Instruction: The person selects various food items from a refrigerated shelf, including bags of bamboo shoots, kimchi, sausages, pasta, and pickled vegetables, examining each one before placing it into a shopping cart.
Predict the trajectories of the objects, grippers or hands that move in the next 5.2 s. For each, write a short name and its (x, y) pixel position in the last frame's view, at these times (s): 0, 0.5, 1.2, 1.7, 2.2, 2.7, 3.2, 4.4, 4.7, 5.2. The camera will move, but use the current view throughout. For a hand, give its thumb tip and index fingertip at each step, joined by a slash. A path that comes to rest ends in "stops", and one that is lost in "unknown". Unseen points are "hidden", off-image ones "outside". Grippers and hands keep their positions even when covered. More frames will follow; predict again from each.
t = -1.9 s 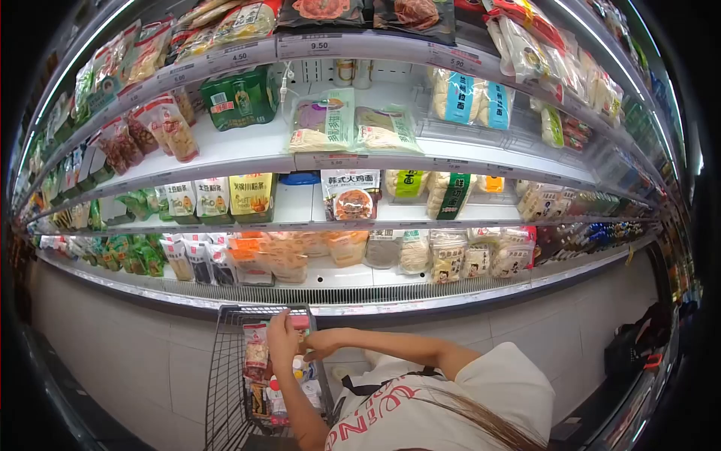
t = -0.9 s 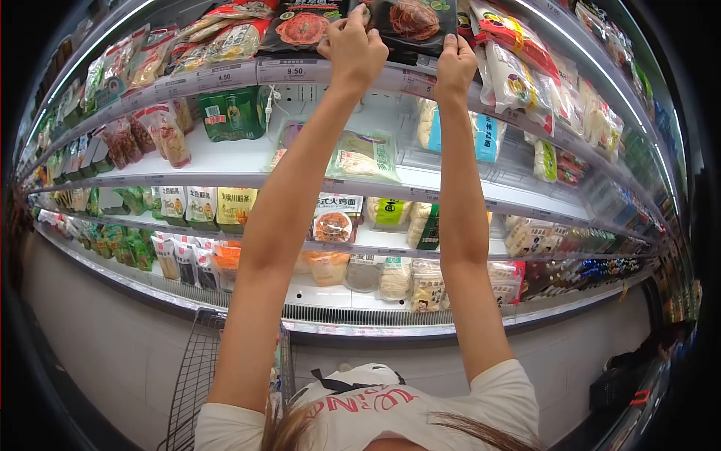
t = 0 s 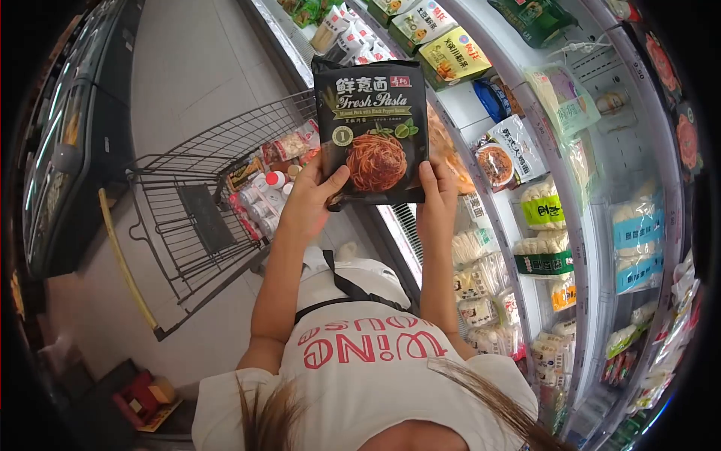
wire shopping cart: (214, 203) (214, 203) (214, 203) (214, 203) (237, 180) (240, 171) (214, 190) (209, 148) (157, 122) (157, 122)
black fresh pasta bag: (372, 133) (274, 162) (237, 169) stops
left hand: (345, 166)/(347, 144) (254, 191)/(254, 184) (224, 187)/(221, 184) (240, 198)/(241, 194) (283, 233)/(282, 235) (280, 223)/(278, 226) (270, 205)/(270, 207) (248, 176)/(246, 175) (254, 102)/(262, 96) unknown
right hand: (427, 164)/(415, 155) (292, 169)/(292, 161) (247, 171)/(248, 171) (255, 194)/(256, 194) (286, 232)/(287, 228) (283, 221)/(285, 218) (275, 205)/(277, 201) (247, 169)/(252, 167) (212, 79)/(218, 64) unknown

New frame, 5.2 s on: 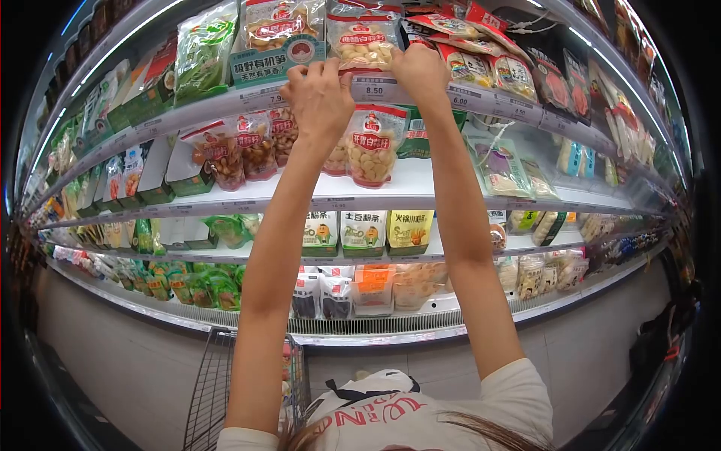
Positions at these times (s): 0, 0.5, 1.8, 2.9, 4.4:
wire shopping cart: (223, 389) (223, 389) (223, 389) (207, 422) (188, 403)
red-trimmed bag of white garlic: (364, 37) (386, 32) (250, 376) (174, 395) (174, 395)
left hand: (348, 76)/(338, 64) (350, 73)/(331, 58) (253, 395)/(246, 393) (254, 425)/(252, 422) (222, 401)/(226, 405)
right hand: (398, 54)/(408, 56) (431, 38)/(425, 49) (253, 368)/(255, 373) (259, 414)/(259, 413) (229, 395)/(229, 391)

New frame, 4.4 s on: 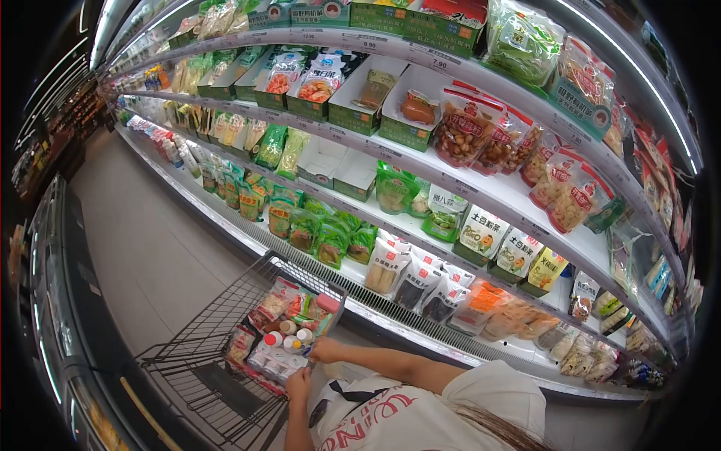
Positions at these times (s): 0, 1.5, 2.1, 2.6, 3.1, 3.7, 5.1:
wire shopping cart: (250, 352) (224, 348) (224, 348) (224, 348) (224, 348) (224, 348) (210, 330)
red-trimmed bag of brown pickled garlic: (586, 73) (587, 81) (606, 65) (427, 219) (346, 262) (243, 307) (213, 324)
left hand: (308, 369)/(307, 373) (576, 78)/(561, 57) (583, 69)/(567, 50) (413, 246)/(406, 230) (355, 310)/(331, 286) (235, 325)/(230, 320) (265, 366)/(266, 360)
right hand: (313, 362)/(314, 358) (604, 92)/(605, 93) (642, 67)/(641, 68) (464, 200)/(462, 202) (372, 234)/(372, 236) (254, 306)/(257, 306) (267, 361)/(269, 357)

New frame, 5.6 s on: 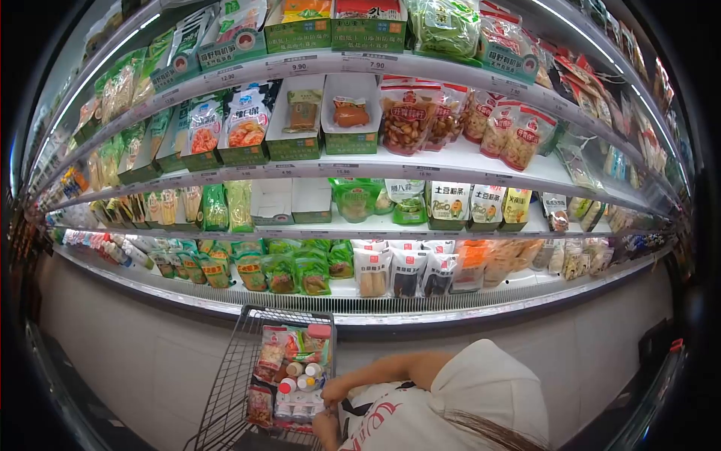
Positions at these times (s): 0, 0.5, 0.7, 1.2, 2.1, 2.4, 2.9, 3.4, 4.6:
wire shopping cart: (270, 383) (315, 365) (315, 365) (315, 365) (315, 365) (315, 365) (315, 365) (315, 365) (211, 412)
green gongcai vegetable bag: (445, 25) (445, 25) (445, 25) (449, 25) (388, 168) (358, 240) (274, 309) (242, 413) (193, 386)
left hand: (334, 413)/(332, 412) (358, 255)/(350, 237) (429, 97)/(419, 70) (445, 68)/(424, 40) (367, 226)/(362, 210) (353, 288)/(347, 274) (306, 347)/(285, 335) (265, 416)/(260, 414) (330, 416)/(328, 411)
right hand: (336, 410)/(334, 406) (420, 133)/(423, 118) (479, 63)/(486, 59) (469, 35)/(465, 43) (412, 178)/(404, 171) (372, 221)/(366, 223) (306, 278)/(293, 268) (268, 386)/(270, 385) (328, 405)/(327, 402)

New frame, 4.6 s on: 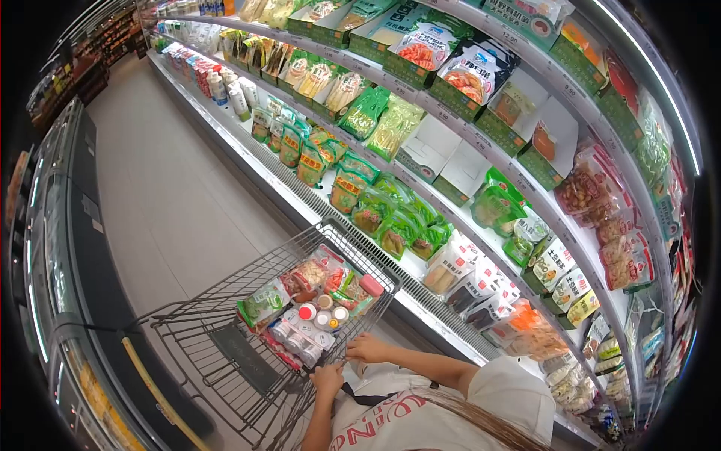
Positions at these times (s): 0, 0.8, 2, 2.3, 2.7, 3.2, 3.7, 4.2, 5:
wire shopping cart: (276, 327) (259, 314) (325, 210) stops
red bag of preserved vegetables: (623, 81) (623, 81) (623, 81) (629, 88) (623, 82) (627, 83) (625, 85) (629, 92) (626, 110)
left hand: (342, 370)/(342, 364) (309, 331)/(309, 323) (523, 163)/(532, 147) (637, 117)/(631, 106) (633, 117)/(624, 106) (622, 107)/(624, 103) (628, 128)/(639, 115) (621, 115)/(628, 104) (632, 100)/(615, 89)
right hand: (351, 360)/(350, 356) (316, 321)/(317, 315) (651, 120)/(648, 118) (640, 119)/(642, 127) (627, 101)/(626, 102) (633, 109)/(636, 110) (634, 110)/(639, 115) (639, 100)/(643, 112) (646, 124)/(644, 122)

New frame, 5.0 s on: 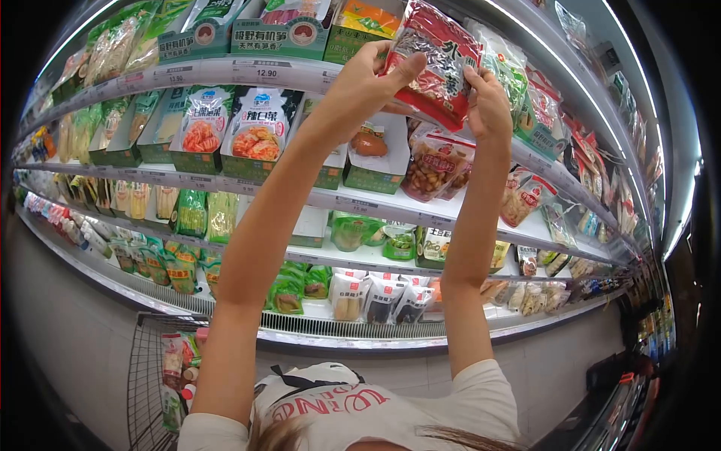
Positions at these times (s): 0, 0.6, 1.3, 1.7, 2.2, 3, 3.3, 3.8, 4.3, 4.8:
wire shopping cart: (169, 378) (169, 378) (169, 378) (169, 378) (169, 378) (119, 423) (124, 416) (113, 378) (104, 358) (50, 318)
red bag of preserved vegetables: (434, 65) (191, 299) (157, 404) (153, 419) (128, 404) stops
left hand: (421, 59)/(401, 54) (191, 331)/(192, 311) (187, 410)/(180, 408) (179, 429)/(175, 429) (185, 425)/(183, 424) (220, 425)/(217, 413) (212, 418)/(209, 408) (178, 407)/(178, 401) (160, 397)/(157, 390) (85, 150)/(85, 134)
right hand: (469, 66)/(466, 64) (225, 263)/(213, 265) (187, 385)/(188, 382) (184, 411)/(184, 410) (191, 418)/(191, 415) (211, 413)/(210, 405) (205, 409)/(204, 400) (175, 397)/(172, 390) (136, 360)/(133, 354) (131, 66)/(147, 56)

